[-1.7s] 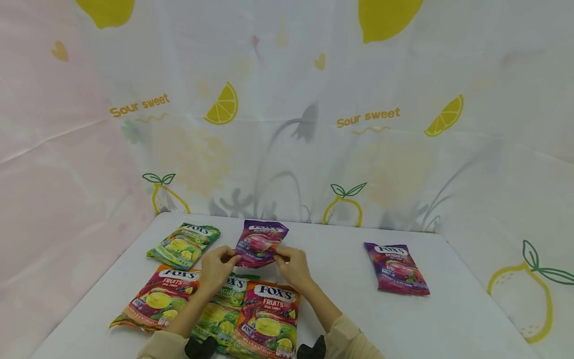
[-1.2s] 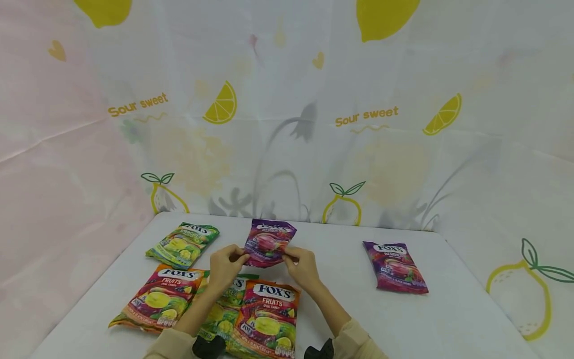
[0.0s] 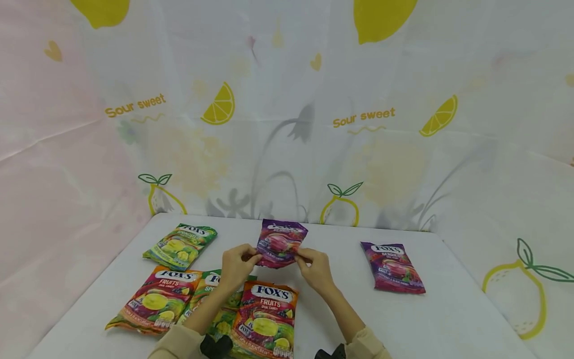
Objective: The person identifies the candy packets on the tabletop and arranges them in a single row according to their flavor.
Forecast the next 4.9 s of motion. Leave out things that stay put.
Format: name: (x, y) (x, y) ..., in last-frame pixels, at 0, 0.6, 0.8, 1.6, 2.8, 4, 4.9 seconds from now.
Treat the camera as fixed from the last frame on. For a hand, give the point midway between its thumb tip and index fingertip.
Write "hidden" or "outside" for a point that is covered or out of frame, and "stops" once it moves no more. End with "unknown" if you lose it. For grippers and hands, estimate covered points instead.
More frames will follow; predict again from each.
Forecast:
purple Fox's Berries candy packet: (281, 243) (288, 243) (290, 243) (300, 246) (317, 247) (332, 249) (339, 252)
left hand: (256, 256) (263, 256) (266, 257) (276, 258) (295, 260) (312, 262) (319, 265)
right hand: (290, 254) (298, 254) (300, 254) (311, 256) (330, 259) (345, 260) (352, 263)

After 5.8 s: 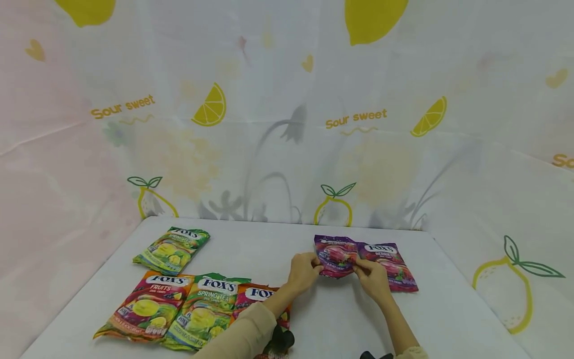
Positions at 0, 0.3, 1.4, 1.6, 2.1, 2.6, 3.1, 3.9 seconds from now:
purple Fox's Berries candy packet: (336, 256) (337, 259) (345, 262) stops
left hand: (317, 268) (318, 269) (324, 276) (325, 278) (318, 285) (318, 286) (319, 286) (313, 288)
right hand: (350, 265) (351, 267) (362, 275) (365, 279) (368, 288) stops

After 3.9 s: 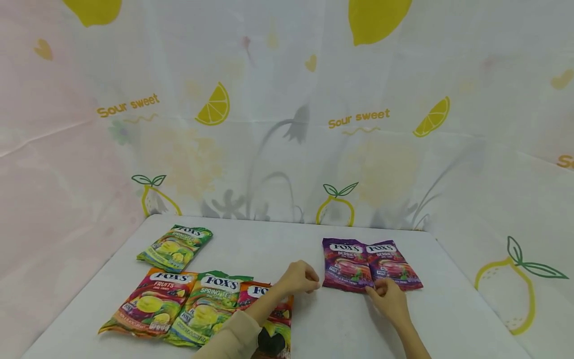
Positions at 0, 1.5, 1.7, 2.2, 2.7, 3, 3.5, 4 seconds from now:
left hand: (315, 287) (287, 290) (285, 293) (276, 299) (268, 310) (261, 312) (254, 318) (251, 322)
right hand: (368, 289) (339, 285) (336, 287) (326, 297) (313, 309) (305, 319) (298, 326) (294, 330)

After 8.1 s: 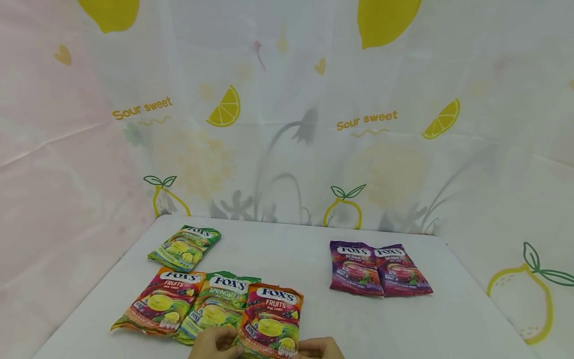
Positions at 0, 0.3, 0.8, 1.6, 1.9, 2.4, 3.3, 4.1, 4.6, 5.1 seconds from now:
orange Fox's Fruits candy packet: (270, 322) (271, 322) (273, 322) (280, 310) (283, 300) (289, 282) (299, 258) (304, 252) stops
left hand: (236, 343) (238, 341) (242, 343) (249, 332) (254, 321) (262, 300) (273, 274) (279, 265) (282, 262) (284, 262)
right hand: (286, 352) (286, 349) (288, 346) (297, 332) (302, 322) (307, 304) (315, 279) (319, 269) stops

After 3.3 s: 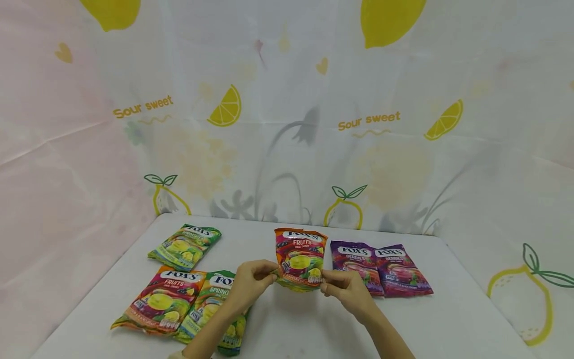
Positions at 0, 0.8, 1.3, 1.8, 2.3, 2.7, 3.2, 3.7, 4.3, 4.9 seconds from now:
left hand: (273, 273) (280, 265) (282, 262) (284, 262) (285, 265) (286, 267) (286, 270) (288, 270) (283, 276) (280, 281)
right hand: (316, 279) (320, 270) (321, 267) (322, 266) (322, 268) (321, 270) (322, 272) (326, 274) (324, 282) (321, 292)

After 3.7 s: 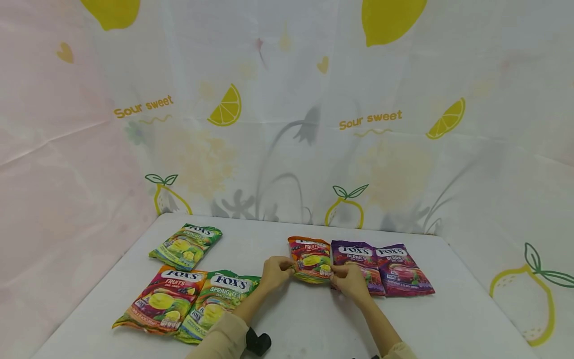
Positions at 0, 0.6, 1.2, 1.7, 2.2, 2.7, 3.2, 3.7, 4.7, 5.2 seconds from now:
left hand: (289, 269) (284, 276) (280, 281) (279, 284) (280, 286) (276, 292) (261, 298) (245, 299) (200, 303) (190, 312)
right hand: (327, 274) (325, 282) (322, 291) (319, 294) (316, 294) (302, 297) (287, 304) (266, 308) (242, 320) (240, 320)

